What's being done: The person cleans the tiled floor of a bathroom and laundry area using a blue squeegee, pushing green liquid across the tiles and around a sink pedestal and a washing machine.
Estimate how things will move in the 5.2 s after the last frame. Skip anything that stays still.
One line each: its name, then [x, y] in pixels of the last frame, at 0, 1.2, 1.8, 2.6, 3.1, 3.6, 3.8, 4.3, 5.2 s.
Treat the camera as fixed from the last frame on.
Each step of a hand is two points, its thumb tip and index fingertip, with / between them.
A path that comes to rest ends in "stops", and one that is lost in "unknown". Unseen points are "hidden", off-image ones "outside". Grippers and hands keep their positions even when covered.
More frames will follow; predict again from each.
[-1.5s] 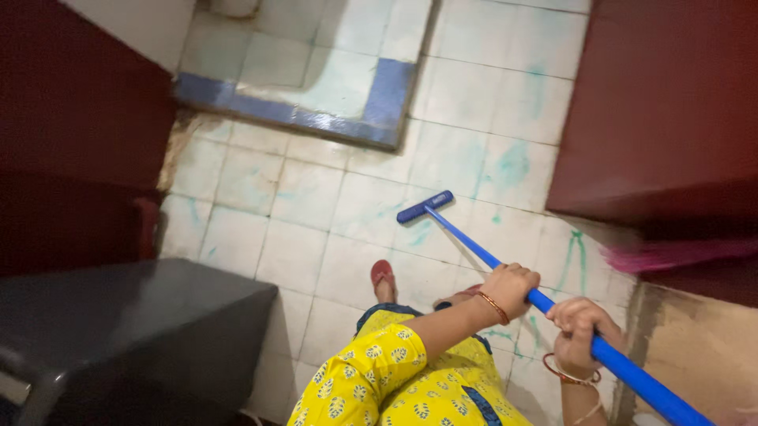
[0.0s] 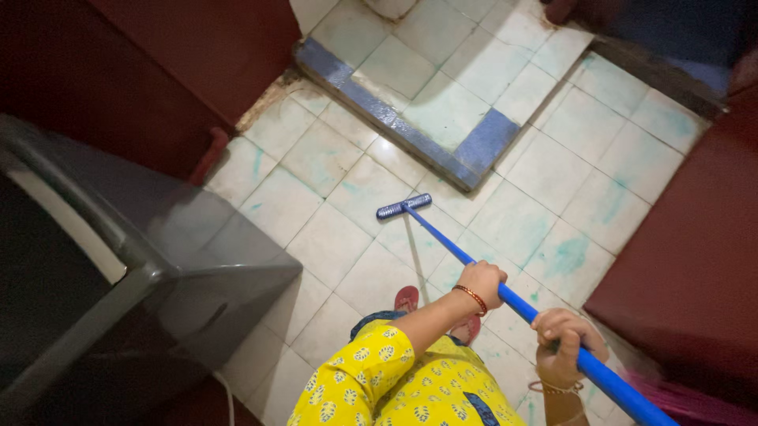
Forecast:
blue long-handled floor squeegee brush: [462, 257] [403, 216] [383, 194] [359, 123] [353, 132] [394, 110] [399, 108] [420, 106] [449, 125]
left hand: [498, 294]/[498, 289] [435, 239]/[433, 235] [420, 220]/[406, 196] [416, 141]/[405, 148] [408, 160]/[393, 163] [456, 133]/[442, 142] [455, 132]/[445, 141] [469, 141]/[461, 143] [500, 139]/[501, 139]
right hand: [570, 328]/[557, 336] [442, 249]/[445, 258] [449, 203]/[452, 221] [423, 98]/[428, 119] [414, 147]/[421, 161] [471, 88]/[474, 102] [479, 78]/[483, 94] [501, 91]/[499, 93] [562, 67]/[565, 82]

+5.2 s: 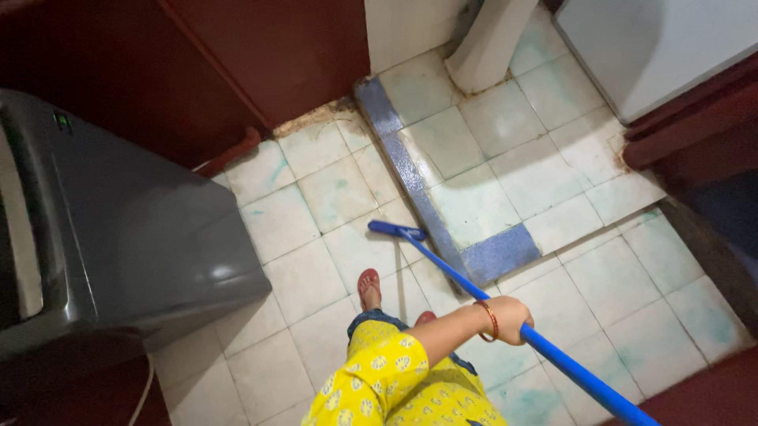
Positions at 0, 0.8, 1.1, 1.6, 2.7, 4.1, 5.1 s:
blue long-handled floor squeegee brush: [474, 291] [451, 277] [428, 258] [382, 220] [386, 246] [360, 243] [301, 194]
left hand: [521, 340]/[522, 338] [484, 315]/[477, 307] [428, 238]/[425, 229] [405, 245]/[407, 230] [419, 267]/[417, 265] [413, 254]/[404, 259] [352, 201]/[344, 203]
right hand: [616, 390]/[613, 404] [560, 376]/[571, 385] [472, 340]/[481, 345] [447, 322]/[450, 327] [392, 285]/[405, 291] [401, 273]/[406, 283] [327, 210]/[335, 216]

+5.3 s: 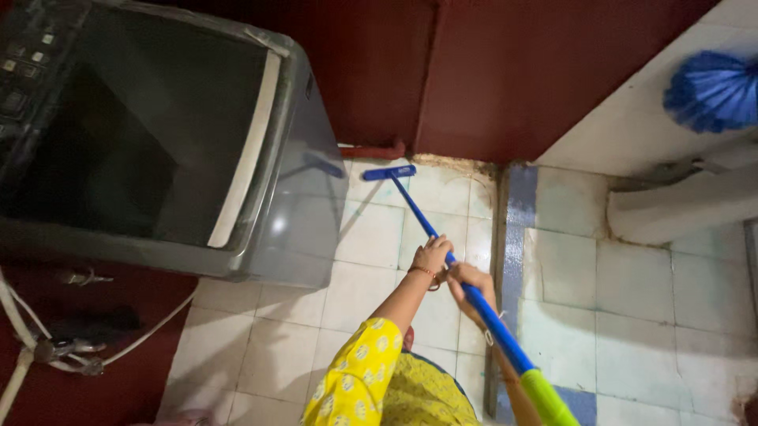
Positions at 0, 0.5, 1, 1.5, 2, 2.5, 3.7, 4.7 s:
blue long-handled floor squeegee brush: [432, 234] [437, 231] [434, 215] [445, 219] [457, 229] [470, 249] outside outside
left hand: [457, 262]/[451, 250] [467, 259]/[459, 254] [465, 241]/[460, 235] [469, 234]/[468, 227] [478, 242]/[481, 232] [493, 261]/[496, 257] [475, 398]/[478, 409] outside
right hand: [450, 275]/[454, 279] [453, 272]/[459, 280] [458, 255]/[460, 254] [482, 252]/[492, 257] [502, 261]/[518, 266] [522, 291]/[540, 296] outside outside

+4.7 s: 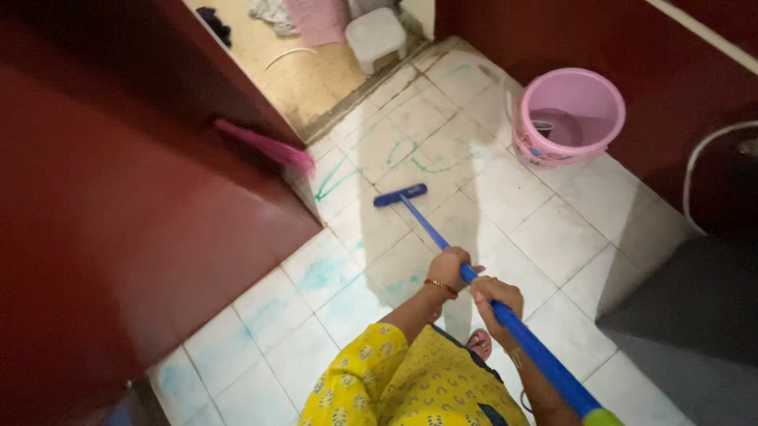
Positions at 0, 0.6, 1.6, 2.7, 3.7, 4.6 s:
blue long-handled floor squeegee brush: [443, 245] [484, 230] [516, 190] [512, 184] [469, 196] [461, 195]
left hand: [482, 269]/[466, 268] [516, 249]/[503, 248] [545, 201]/[533, 204] [540, 188]/[530, 190] [500, 206]/[494, 204] [490, 209]/[484, 208]
right hand: [478, 291]/[478, 297] [543, 272]/[540, 270] [581, 212]/[586, 218] [571, 198]/[579, 200] [508, 214]/[511, 214] [513, 225]/[516, 225]

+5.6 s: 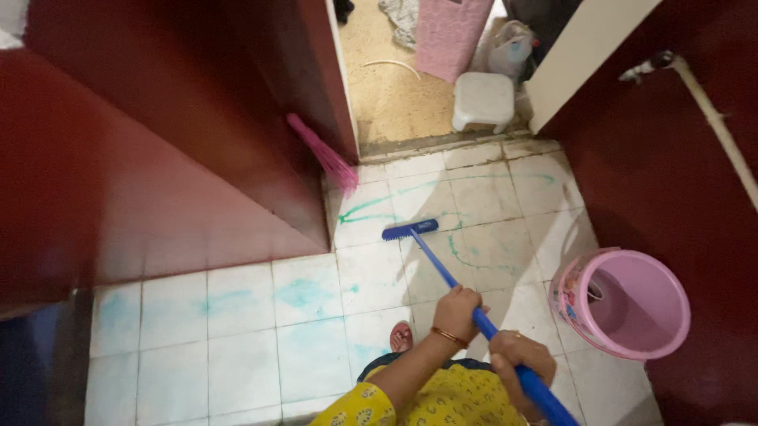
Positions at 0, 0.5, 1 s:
blue long-handled floor squeegee brush: [451, 282] [411, 256] [405, 257]
left hand: [487, 310]/[478, 308] [442, 270]/[434, 272] [438, 271]/[430, 271]
right hand: [494, 356]/[507, 367] [456, 299]/[466, 311] [453, 291]/[464, 304]

